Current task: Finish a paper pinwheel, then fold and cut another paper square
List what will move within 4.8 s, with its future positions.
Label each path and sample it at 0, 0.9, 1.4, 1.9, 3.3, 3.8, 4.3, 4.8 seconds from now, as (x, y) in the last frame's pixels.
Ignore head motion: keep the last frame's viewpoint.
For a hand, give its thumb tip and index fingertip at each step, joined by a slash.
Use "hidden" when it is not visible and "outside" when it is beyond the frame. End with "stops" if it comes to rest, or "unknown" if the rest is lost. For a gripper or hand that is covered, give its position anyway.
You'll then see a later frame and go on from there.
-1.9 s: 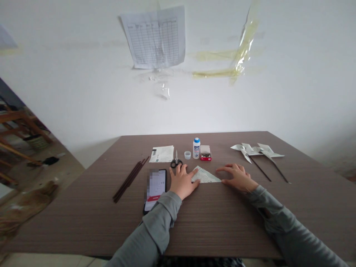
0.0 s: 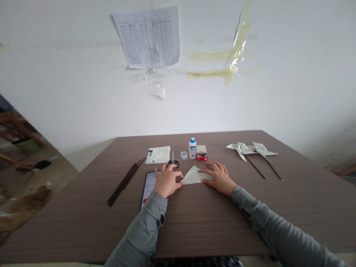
left hand: (180, 184)/(184, 180) (187, 180)/(191, 172) (193, 182)/(194, 173) (193, 182)/(194, 173) (193, 182)/(194, 174) (184, 182)/(188, 175) (177, 183)/(182, 174) (186, 182)/(190, 173)
right hand: (201, 180)/(197, 172) (202, 179)/(198, 173) (201, 181)/(198, 173) (212, 179)/(208, 166) (201, 180)/(196, 172) stops

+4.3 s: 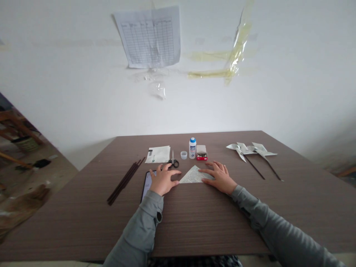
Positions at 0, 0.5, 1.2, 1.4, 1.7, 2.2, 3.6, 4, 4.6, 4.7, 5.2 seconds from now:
left hand: (176, 182)/(181, 173) (185, 182)/(189, 173) (194, 183)/(193, 173) (194, 182)/(192, 172) (189, 183)/(188, 173) (177, 183)/(179, 175) (194, 181)/(189, 175) (191, 181)/(189, 174) (187, 182)/(185, 176) (186, 182)/(184, 176) (178, 182)/(179, 177)
right hand: (201, 180)/(197, 171) (201, 180)/(197, 171) (198, 181)/(196, 171) (200, 182)/(197, 171) (207, 182)/(204, 169) (214, 180)/(211, 169) (197, 181)/(198, 172) (199, 181)/(197, 172) (202, 181)/(199, 173) (203, 181)/(199, 174) (211, 181)/(207, 174)

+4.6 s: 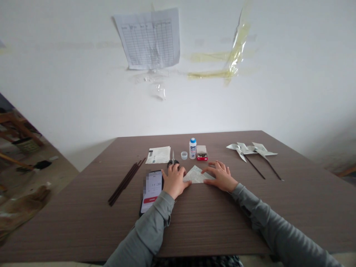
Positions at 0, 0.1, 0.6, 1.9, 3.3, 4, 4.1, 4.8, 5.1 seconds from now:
left hand: (188, 183)/(187, 176) (187, 183)/(186, 177) (179, 183)/(181, 177) (183, 181)/(186, 175) (181, 176)/(186, 176) (184, 179)/(185, 177) (183, 179)/(185, 175) (190, 182)/(196, 174) (189, 182)/(195, 174)
right hand: (203, 182)/(200, 174) (204, 182)/(200, 174) (212, 181)/(208, 174) (206, 179)/(203, 173) (209, 174)/(205, 173) (207, 175)/(206, 175) (207, 175)/(205, 173) (205, 177)/(194, 174) (203, 181)/(194, 173)

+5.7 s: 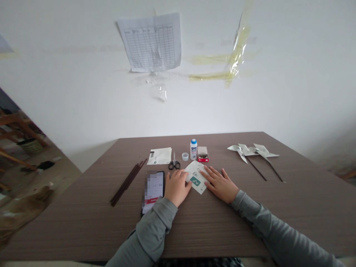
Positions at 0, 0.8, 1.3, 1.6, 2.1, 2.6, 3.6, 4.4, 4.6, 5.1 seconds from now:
black-handled scissors: (174, 162) (175, 164) (179, 167) (188, 174) (188, 172) (195, 177) (208, 175) (212, 169) stops
left hand: (187, 182)/(191, 177) (172, 176)/(178, 170) (178, 174)/(186, 172) (189, 183)/(196, 184) (190, 184)/(197, 182) (189, 185)/(194, 177) (189, 186)/(195, 183) (188, 185)/(191, 177) (189, 186)/(191, 178) (187, 184)/(188, 172)
right hand: (205, 183)/(197, 173) (207, 183)/(198, 173) (207, 183)/(198, 173) (208, 183)/(198, 174) (207, 182)/(194, 172) (207, 177)/(201, 177) (214, 176)/(210, 175) (217, 173)/(212, 169) (217, 172)/(213, 169) (214, 175)/(212, 172)

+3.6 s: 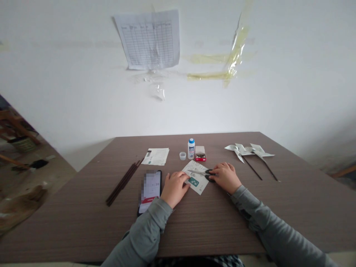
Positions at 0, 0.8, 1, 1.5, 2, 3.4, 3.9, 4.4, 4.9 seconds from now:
printed paper square: (195, 177) (195, 176) (196, 176) (197, 176) (198, 168) (188, 154) (184, 153) (180, 152) (180, 152)
black-handled scissors: (205, 174) (208, 168) (209, 167) (209, 167) (213, 161) (215, 169) (205, 181) (200, 182) (197, 184)
left hand: (185, 185)/(191, 182) (185, 184)/(188, 176) (185, 185)/(188, 177) (183, 183)/(185, 171) (186, 178)/(187, 176) (193, 170)/(187, 172) (190, 167)/(184, 169) stops
right hand: (210, 175)/(207, 174) (213, 172)/(209, 169) (213, 171)/(210, 168) (211, 174)/(209, 171) (214, 168)/(212, 165) (210, 169)/(209, 168) (199, 182)/(196, 177) (196, 187)/(195, 187) (192, 193)/(193, 193)

